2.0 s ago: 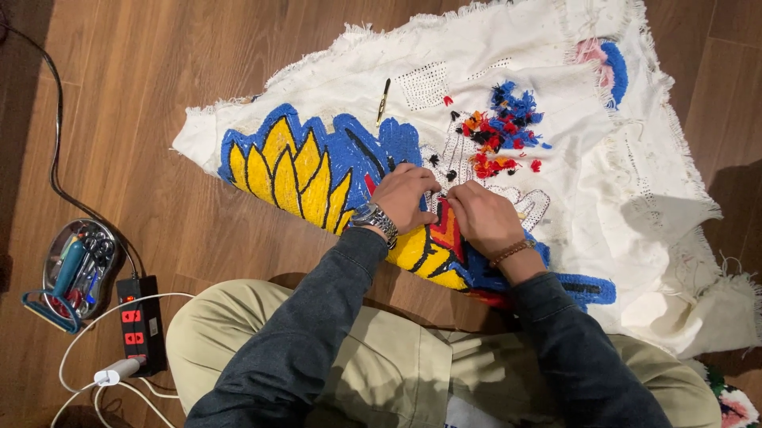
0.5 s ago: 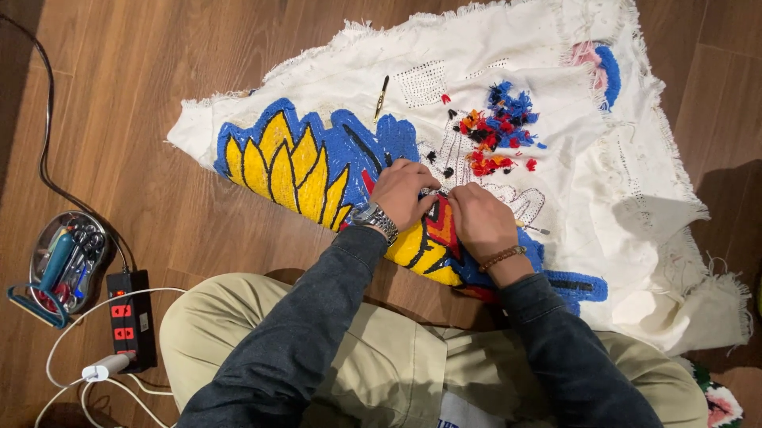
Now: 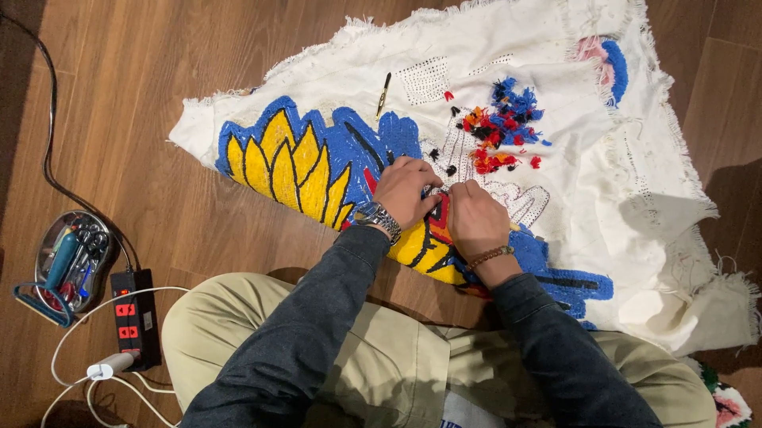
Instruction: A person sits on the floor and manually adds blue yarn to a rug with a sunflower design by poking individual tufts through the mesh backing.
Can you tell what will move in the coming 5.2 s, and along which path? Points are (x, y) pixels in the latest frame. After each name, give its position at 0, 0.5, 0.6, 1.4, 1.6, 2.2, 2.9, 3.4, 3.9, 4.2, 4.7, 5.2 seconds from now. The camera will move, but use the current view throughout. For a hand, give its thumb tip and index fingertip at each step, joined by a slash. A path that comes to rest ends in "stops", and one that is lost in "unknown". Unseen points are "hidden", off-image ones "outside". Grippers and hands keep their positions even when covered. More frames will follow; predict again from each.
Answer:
thin wooden-handled needle tool: (444, 190) hidden hidden hidden hidden hidden hidden hidden hidden (481, 198) (478, 206) (474, 207)

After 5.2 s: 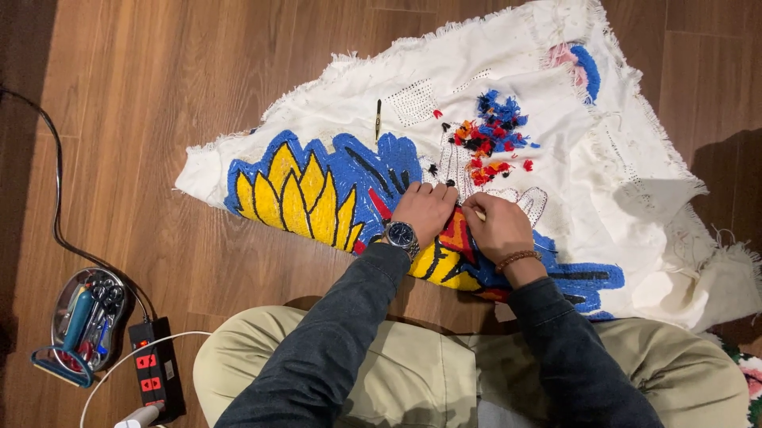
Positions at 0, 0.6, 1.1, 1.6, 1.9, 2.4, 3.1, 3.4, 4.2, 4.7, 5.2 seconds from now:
thin wooden-handled needle tool: (479, 214) (480, 212) (477, 214) (488, 213) (484, 212) (476, 215) (448, 203) (450, 201) (449, 201) (474, 205) (475, 208)
left hand: (446, 201)/(446, 199) (444, 197)/(446, 195) (443, 172)/(437, 175) (441, 200)/(438, 203) (445, 196)/(444, 198) (448, 171)/(440, 182) (431, 204)/(435, 199) (433, 207)/(436, 200) (434, 209)/(436, 203) (434, 210)/(437, 203) (437, 204)/(433, 208)

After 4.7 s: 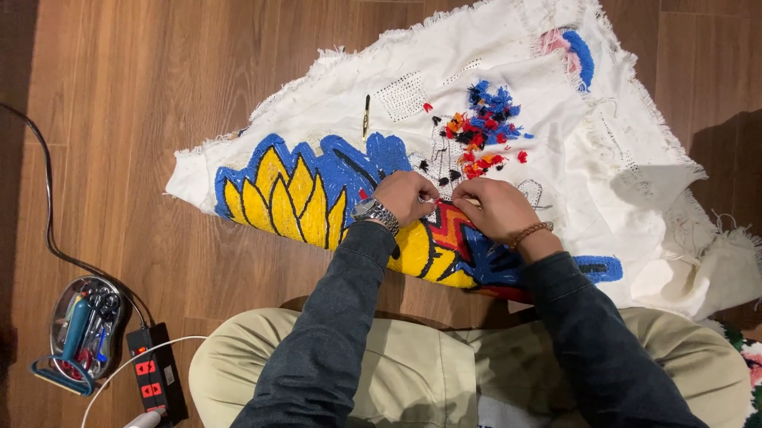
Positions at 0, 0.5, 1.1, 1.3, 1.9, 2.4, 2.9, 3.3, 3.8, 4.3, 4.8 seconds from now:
thin wooden-handled needle tool: (469, 201) (471, 204) (467, 204) (467, 201) (481, 216) stops
left hand: (430, 207)/(432, 200) (433, 201)/(428, 205) (430, 173)/(436, 173) (433, 197)/(437, 187) (458, 217)/(442, 186) stops
right hand: (461, 201)/(458, 202) (460, 205)/(459, 206) (458, 205)/(458, 208) (463, 202)/(463, 205) (475, 216)/(469, 211) (471, 216)/(464, 212) stops

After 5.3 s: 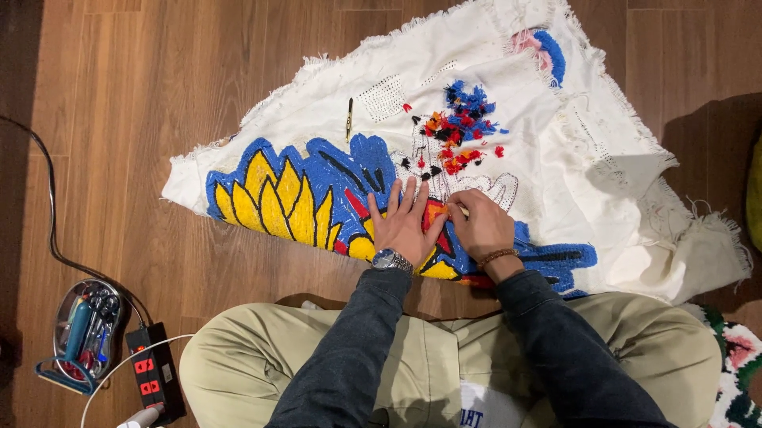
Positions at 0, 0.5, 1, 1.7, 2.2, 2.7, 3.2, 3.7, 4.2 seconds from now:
thin wooden-handled needle tool: (461, 209) (450, 203) (464, 194) (459, 208) (454, 207) hidden hidden hidden (455, 203)
right hand: (452, 206)/(449, 206) (451, 202)/(449, 203) (454, 192)/(453, 188) (452, 209)/(452, 212) (447, 207)/(448, 203) stops

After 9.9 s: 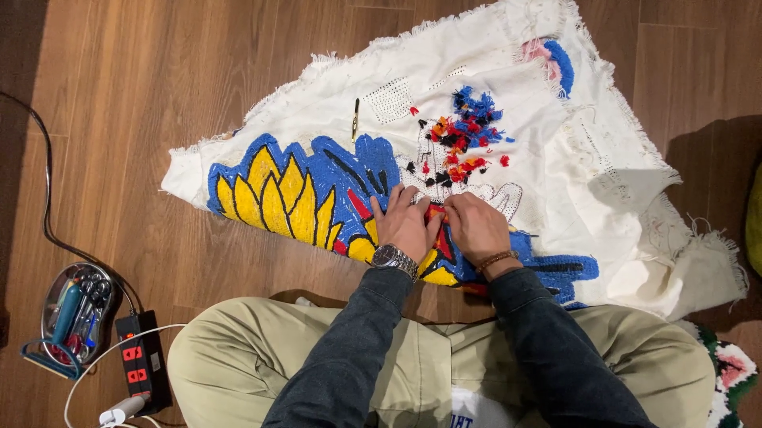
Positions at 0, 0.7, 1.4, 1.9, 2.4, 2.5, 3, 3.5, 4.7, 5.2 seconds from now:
thin wooden-handled needle tool: hidden hidden hidden (458, 212) (456, 209) (457, 208) (455, 207) (472, 203) stops
left hand: (436, 217)/(429, 201) (437, 216)/(429, 201) (436, 216)/(430, 202) (439, 217)/(432, 201) (439, 216)/(430, 199) (440, 215)/(431, 200) (440, 215)/(432, 199) (442, 216)/(434, 198) (426, 196)/(427, 199) (426, 201)/(427, 200)

